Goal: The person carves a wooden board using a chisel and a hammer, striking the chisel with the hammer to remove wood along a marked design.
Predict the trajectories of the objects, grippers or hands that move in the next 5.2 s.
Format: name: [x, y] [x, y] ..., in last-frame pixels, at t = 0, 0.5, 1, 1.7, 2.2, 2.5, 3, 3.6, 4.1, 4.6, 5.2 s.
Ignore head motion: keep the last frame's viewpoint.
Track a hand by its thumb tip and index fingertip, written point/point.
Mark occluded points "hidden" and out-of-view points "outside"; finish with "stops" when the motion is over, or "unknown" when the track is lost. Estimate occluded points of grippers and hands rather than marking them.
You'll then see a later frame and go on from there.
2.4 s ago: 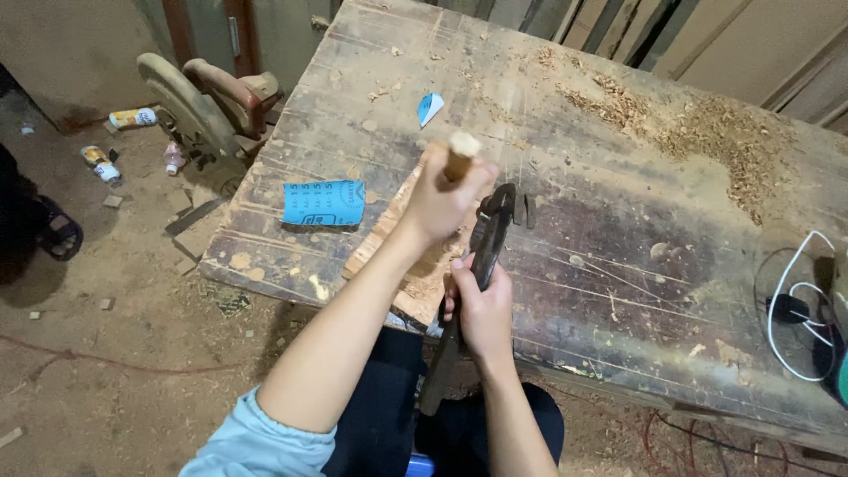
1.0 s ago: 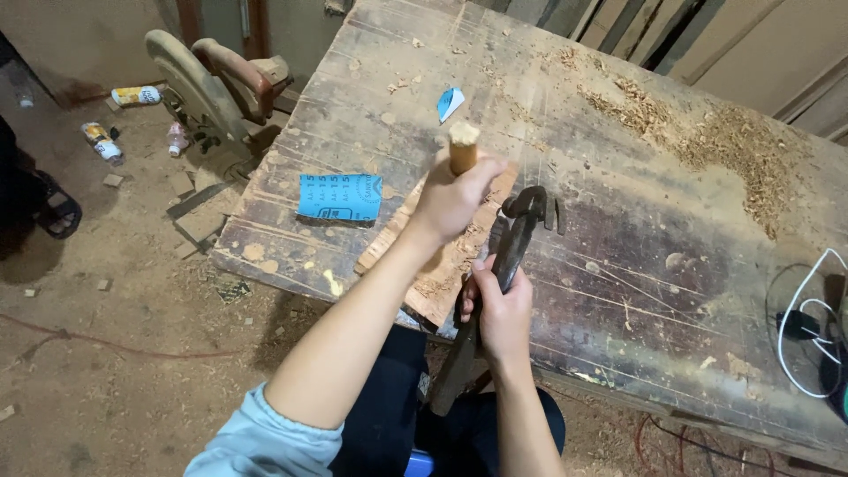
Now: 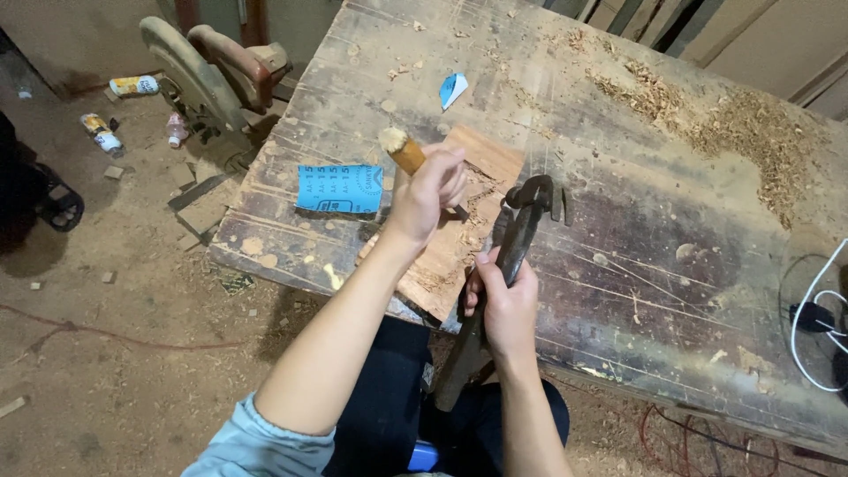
wooden-handled chisel: [424, 172] [418, 176] [466, 198] [428, 182] [467, 206] [424, 167] [419, 159] [502, 179] [456, 139] [481, 143] [428, 161]
left hand: [458, 151]/[439, 190] [445, 145]/[433, 182] [514, 180]/[482, 221] [458, 155]/[455, 191] [513, 189]/[487, 220] [446, 137]/[430, 166] [438, 119]/[427, 158] [545, 193]/[506, 205] [502, 126]/[472, 145] [534, 138]/[495, 162] [450, 120]/[435, 161]

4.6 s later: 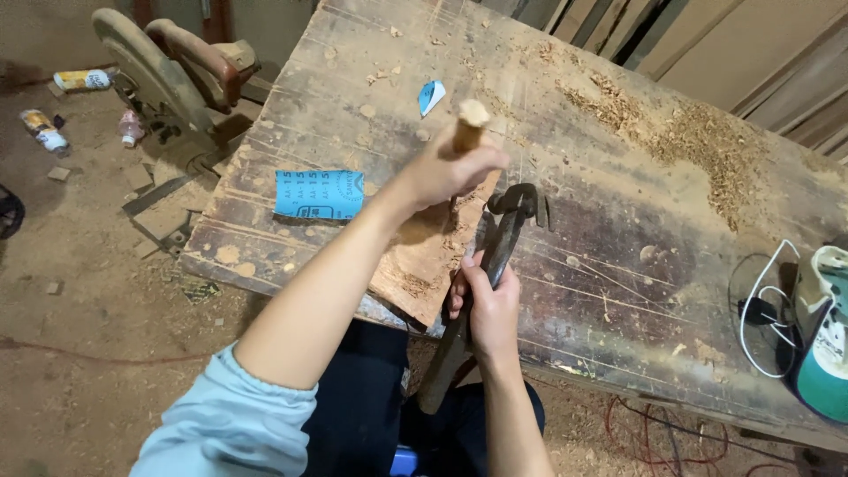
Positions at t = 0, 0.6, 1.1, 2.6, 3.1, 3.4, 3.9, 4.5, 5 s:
wooden-handled chisel: [464, 152] [409, 169] [430, 175] [472, 235] [411, 227] [419, 222] [434, 221] [418, 211] [328, 265]
carved wooden board: [429, 232] [429, 232] [429, 232] [429, 232] [429, 232] [429, 232] [443, 223] stops
left hand: [514, 148]/[477, 171] [430, 128]/[416, 169] [463, 147]/[443, 179] [514, 229]/[485, 251] [438, 202]/[426, 235] [448, 196]/[439, 227] [476, 203]/[451, 234] [455, 184]/[431, 221] [368, 236]/[352, 282]
right hand: [466, 256]/[466, 275] [470, 250]/[471, 271] [467, 250]/[468, 263] [492, 244]/[474, 267] [489, 239]/[477, 273] stops

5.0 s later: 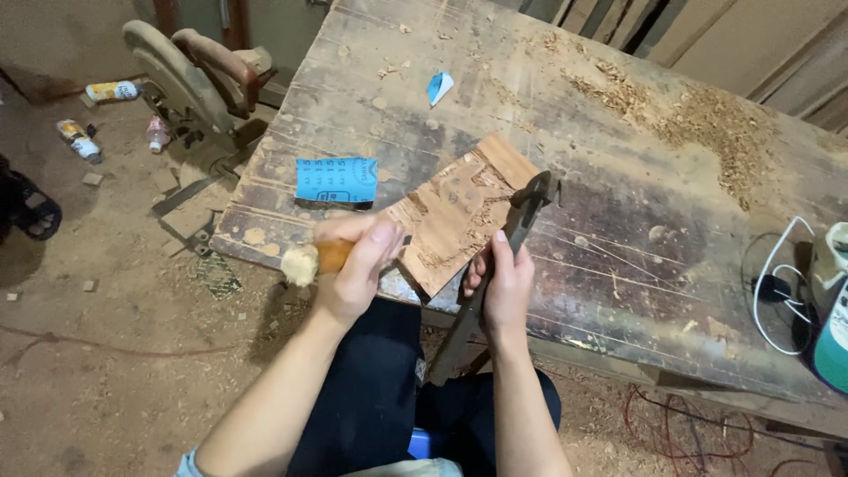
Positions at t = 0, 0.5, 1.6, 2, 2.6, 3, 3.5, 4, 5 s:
wooden-handled chisel: [350, 253] [421, 262] [404, 227] [381, 222] [391, 287] [423, 290] [458, 217] [530, 287] [522, 278]
dark claw hammer: [492, 269] [495, 266] [496, 263] [502, 267] [513, 268] [515, 274] [598, 333] [645, 357] [674, 376]
carved wooden board: [460, 216] [443, 214] [446, 216] [446, 216] [450, 224] [458, 219] [425, 189] stops
left hand: [387, 226]/[373, 270] [472, 257]/[426, 286] [442, 212]/[428, 243] [413, 196]/[387, 234] [419, 298]/[424, 278] [444, 301]/[436, 283] [500, 229]/[491, 232] [563, 308]/[550, 278] [570, 300]/[546, 280]
right hand: [499, 232]/[488, 256] [497, 229]/[480, 262] [495, 225]/[488, 255] [497, 231]/[490, 261] [508, 232]/[502, 255] [518, 230]/[513, 255] [601, 297]/[592, 311] [634, 359]/[615, 360] [667, 395]/[627, 395]

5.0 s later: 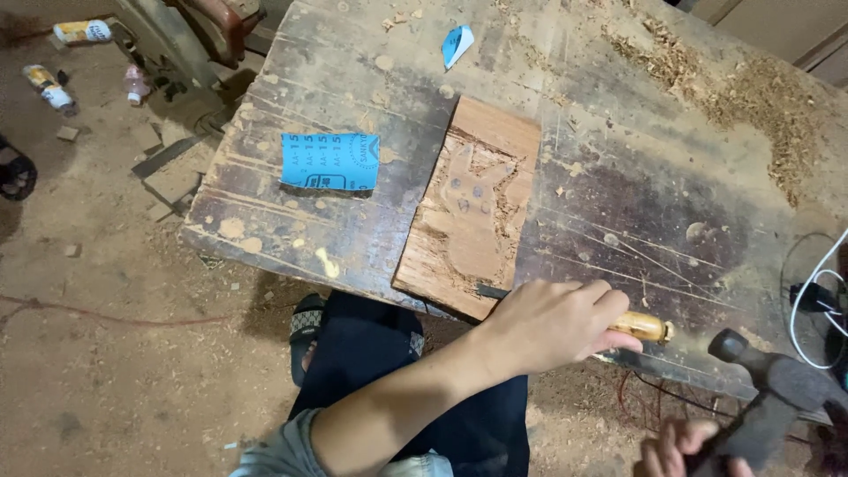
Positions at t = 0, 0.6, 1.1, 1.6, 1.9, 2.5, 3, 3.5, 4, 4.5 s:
wooden-handled chisel: [575, 311] [576, 318] [570, 312] [577, 316] [571, 312] [568, 308] [557, 301] [582, 311] [575, 302] [581, 311]
dark claw hammer: [749, 437] [734, 441] [709, 438] [757, 451] [728, 436] [717, 443] [692, 429] [751, 451] [733, 442] [715, 431]
left hand: [637, 349]/[604, 315] [640, 356]/[612, 323] [645, 350]/[594, 328] [635, 343]/[615, 326] [636, 342]/[611, 323] [622, 331]/[595, 324] [616, 323]/[587, 308] [636, 337]/[629, 325] [626, 328]/[626, 311] [614, 340]/[628, 317]
right hand: [737, 458]/[687, 451] [741, 451]/[694, 474] [707, 453]/[669, 475] [763, 467]/outside [731, 458]/[690, 475] [715, 458]/[677, 473] [691, 444]/[655, 465] [749, 467]/outside [725, 455]/[686, 468] [705, 448]/[673, 464]

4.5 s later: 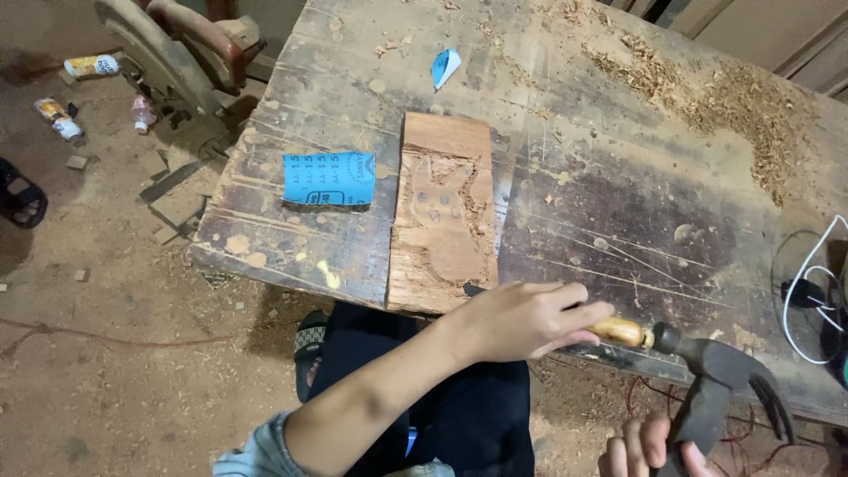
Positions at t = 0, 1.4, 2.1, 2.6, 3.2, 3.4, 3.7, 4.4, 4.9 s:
wooden-handled chisel: [559, 314] [550, 309] [554, 305] [550, 301] [552, 309] [546, 301] [542, 300] [537, 294] [535, 294]
dark claw hammer: [694, 427] [682, 417] [694, 413] [688, 416] [689, 415] [676, 414] [681, 414] [665, 407] [662, 406]
left hand: [591, 340]/[603, 317] [583, 325]/[576, 319] [587, 318]/[589, 313] [580, 317]/[577, 306] [581, 328]/[575, 319] [578, 319]/[570, 309] [576, 315]/[570, 306] [573, 313]/[560, 297] [575, 313]/[562, 296]
right hand: [685, 444]/[656, 462] [675, 436]/[648, 453] [686, 423]/[654, 435] [676, 428]/[647, 438] [688, 423]/[658, 432] [663, 425]/[635, 434] [679, 427]/[645, 435] [656, 420]/[634, 432] [654, 420]/[632, 438]

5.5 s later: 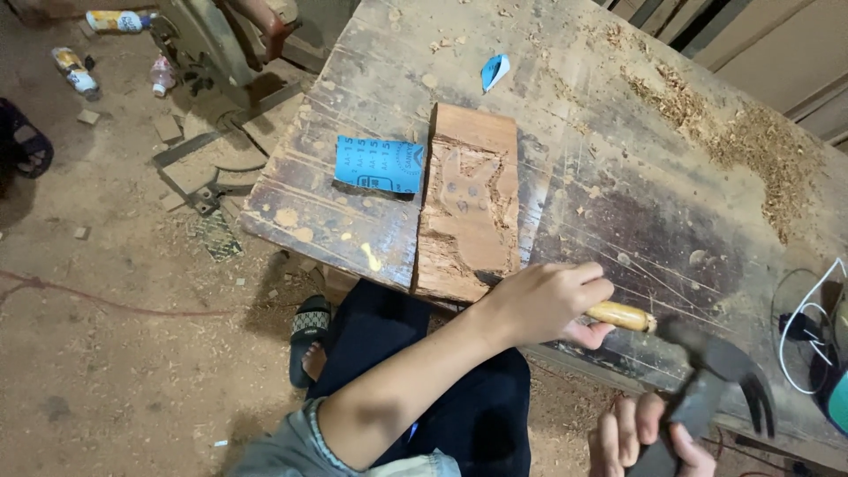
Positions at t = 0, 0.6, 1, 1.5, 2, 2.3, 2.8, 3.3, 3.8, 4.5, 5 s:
wooden-handled chisel: [566, 299] [556, 296] [566, 299] [566, 298] [563, 295] [565, 289] [564, 290] [568, 292] [559, 289] [554, 287] [551, 288]
dark claw hammer: [685, 417] [678, 417] [714, 429] [693, 421] [681, 419] [687, 411] [722, 420] [732, 412] [687, 406] [697, 422] [664, 410]
left hand: [601, 323]/[590, 309] [601, 319]/[583, 307] [608, 328]/[598, 308] [607, 324]/[591, 307] [607, 316]/[592, 303] [605, 311]/[590, 298] [608, 312]/[592, 298] [610, 317]/[597, 301] [601, 307]/[593, 297] [606, 310]/[578, 296] [598, 309]/[580, 300]
right hand: [675, 431]/[647, 443] [665, 435]/[636, 446] [702, 445]/[668, 451] [683, 440]/[655, 451] [673, 424]/[651, 441] [685, 427]/[659, 440] [711, 436]/[677, 443] [716, 435]/[684, 441] [675, 429]/[647, 441] [682, 439]/[654, 444] [649, 423]/[625, 437]

